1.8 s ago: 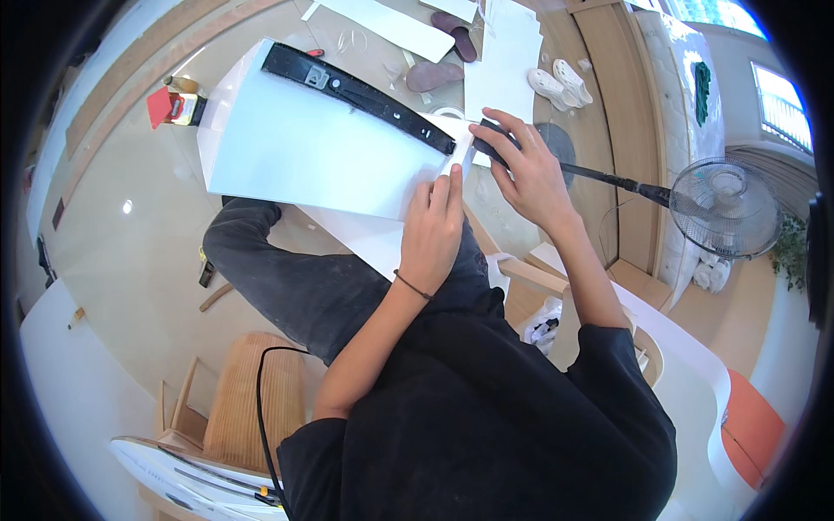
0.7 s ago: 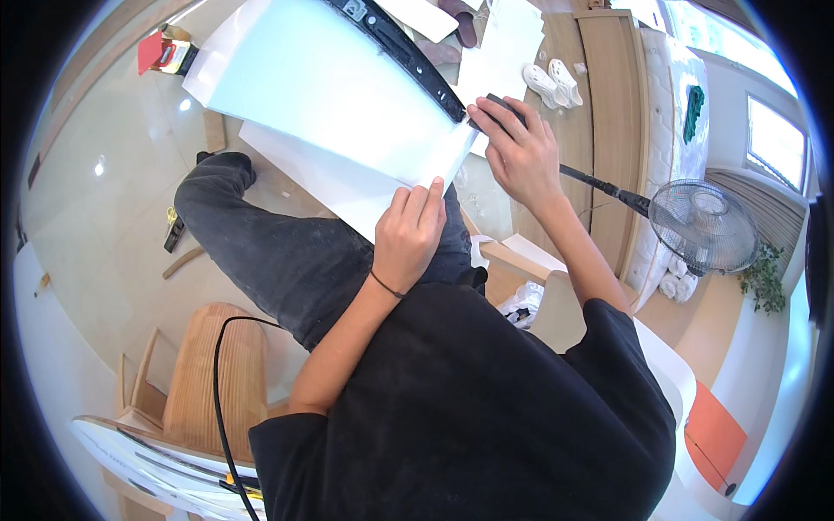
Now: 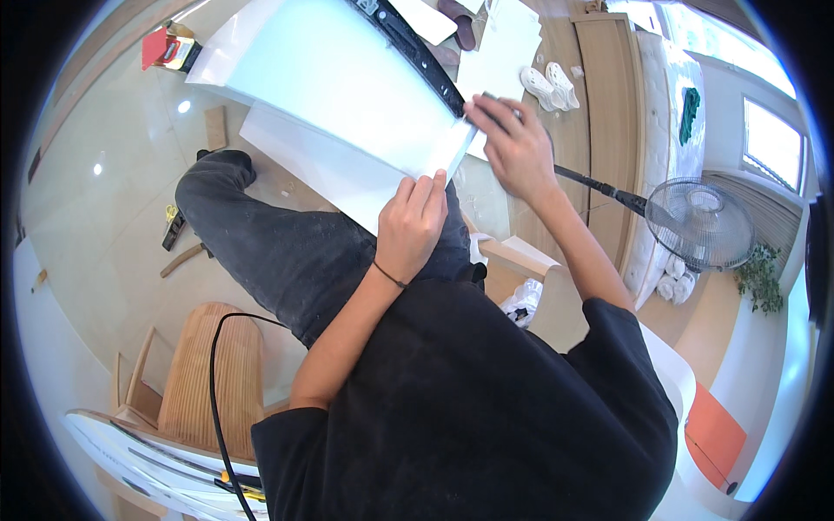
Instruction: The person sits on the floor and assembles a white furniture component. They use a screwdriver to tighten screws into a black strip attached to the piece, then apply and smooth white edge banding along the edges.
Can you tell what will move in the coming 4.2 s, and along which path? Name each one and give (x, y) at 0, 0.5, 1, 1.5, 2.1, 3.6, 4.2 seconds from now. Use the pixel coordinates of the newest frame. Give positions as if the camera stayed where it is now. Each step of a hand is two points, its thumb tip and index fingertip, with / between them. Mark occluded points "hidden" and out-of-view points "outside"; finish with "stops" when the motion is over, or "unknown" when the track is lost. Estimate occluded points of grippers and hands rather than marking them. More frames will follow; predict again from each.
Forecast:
white drawer with black slide rail: (343, 96) (344, 101) (347, 108) (340, 114) (345, 119) (339, 107) (342, 105)
small dark sanding block: (490, 112) (496, 108) (490, 115) (480, 128) (490, 120) (471, 161) (414, 251)
left hand: (437, 197)/(441, 171) (438, 198)/(442, 170) (434, 207)/(433, 184) (419, 227)/(420, 203) (416, 225)/(410, 206) (389, 216)/(382, 171) (393, 215)/(382, 173)
right hand: (489, 152)/(461, 119) (492, 147)/(468, 116) (488, 142)/(466, 111) (490, 146)/(469, 119) (488, 150)/(466, 120) (462, 193)/(442, 170) (433, 257)/(404, 240)

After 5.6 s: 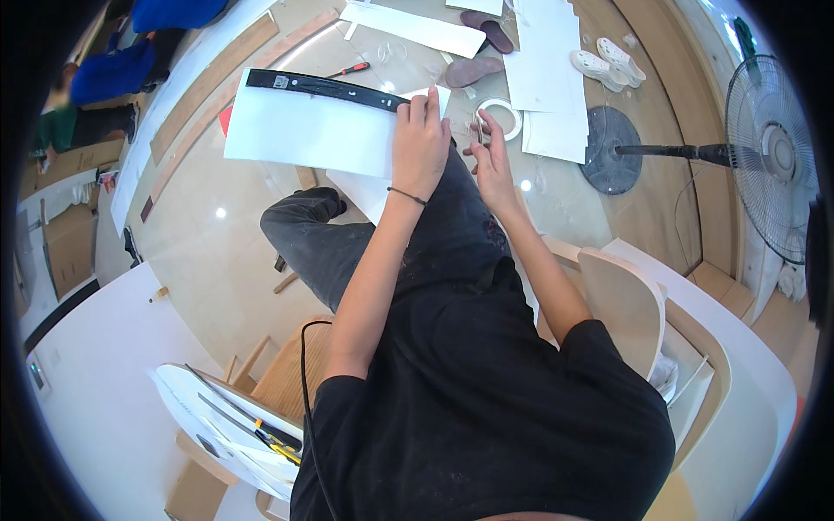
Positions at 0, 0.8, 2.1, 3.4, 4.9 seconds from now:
small dark sanding block: (480, 129) (443, 113) (442, 110) (452, 91) (438, 161)
left hand: (443, 122)/(433, 89) (422, 181)/(410, 162) (428, 177)/(390, 162) (436, 155)/(424, 125) (420, 234)/(404, 224)
right hand: (469, 143)/(479, 115) (448, 148)/(418, 118) (449, 153)/(416, 123) (455, 115)/(443, 89) (440, 191)/(420, 173)

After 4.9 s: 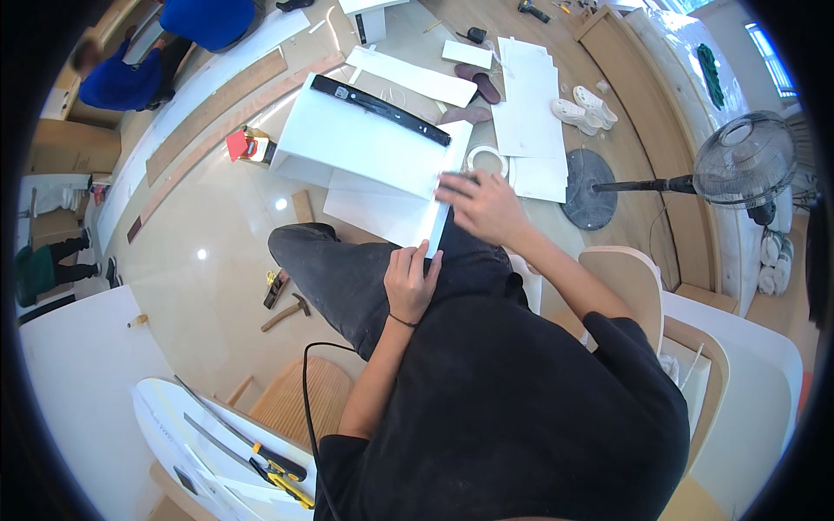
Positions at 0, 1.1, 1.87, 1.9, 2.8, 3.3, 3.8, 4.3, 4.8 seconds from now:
small dark sanding block: (456, 185) (480, 217) (475, 224) (475, 220) (455, 171) (463, 140) (465, 144) (482, 150) (502, 166)
left hand: (436, 253)/(424, 241) (454, 142)/(445, 133) (460, 148)/(451, 126) (460, 147)/(451, 126) (443, 151)/(443, 125) (454, 161)/(443, 130) (460, 170)/(447, 138) (461, 166)/(449, 136) (458, 184)/(450, 153)
right hand: (456, 212)/(440, 195) (472, 228)/(482, 200) (466, 234)/(477, 208) (466, 233)/(478, 207) (458, 179)/(466, 156) (466, 159)/(462, 120) (467, 153)/(457, 119) (487, 162)/(476, 126) (501, 181)/(498, 147)

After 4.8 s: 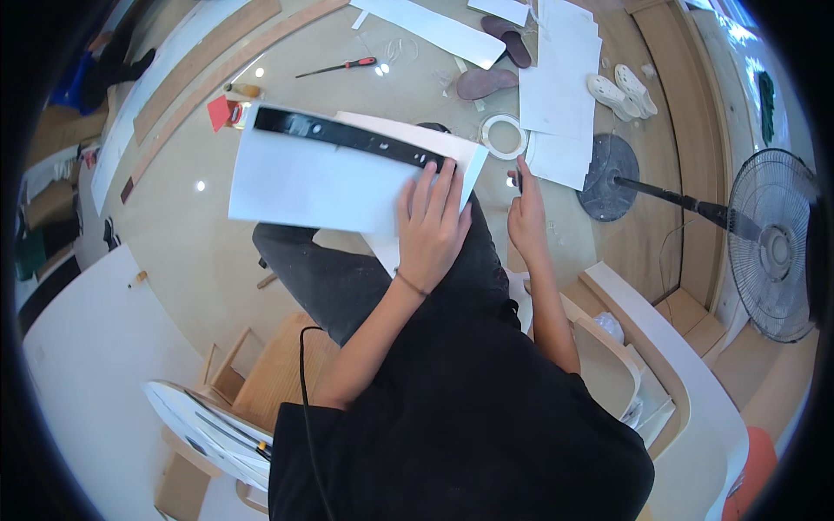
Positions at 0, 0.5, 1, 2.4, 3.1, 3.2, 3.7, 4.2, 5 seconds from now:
small dark sanding block: (519, 180) (500, 185) (470, 273) (463, 243) (448, 275) (452, 256) (449, 269) (432, 322) (241, 448)
left hand: (462, 212)/(456, 179) (430, 293)/(420, 278) (423, 294)/(418, 288) (426, 268)/(442, 256) (425, 264)/(438, 257) (425, 264)/(437, 258) (406, 254)/(432, 256) (406, 254)/(432, 257) (453, 260)/(443, 245)
right hand: (515, 197)/(519, 155) (500, 192)/(470, 153) (481, 274)/(440, 248) (477, 260)/(437, 243) (464, 283)/(427, 264) (464, 283)/(429, 263) (462, 285)/(427, 267) (451, 317)/(411, 308) (264, 452)/(241, 455)

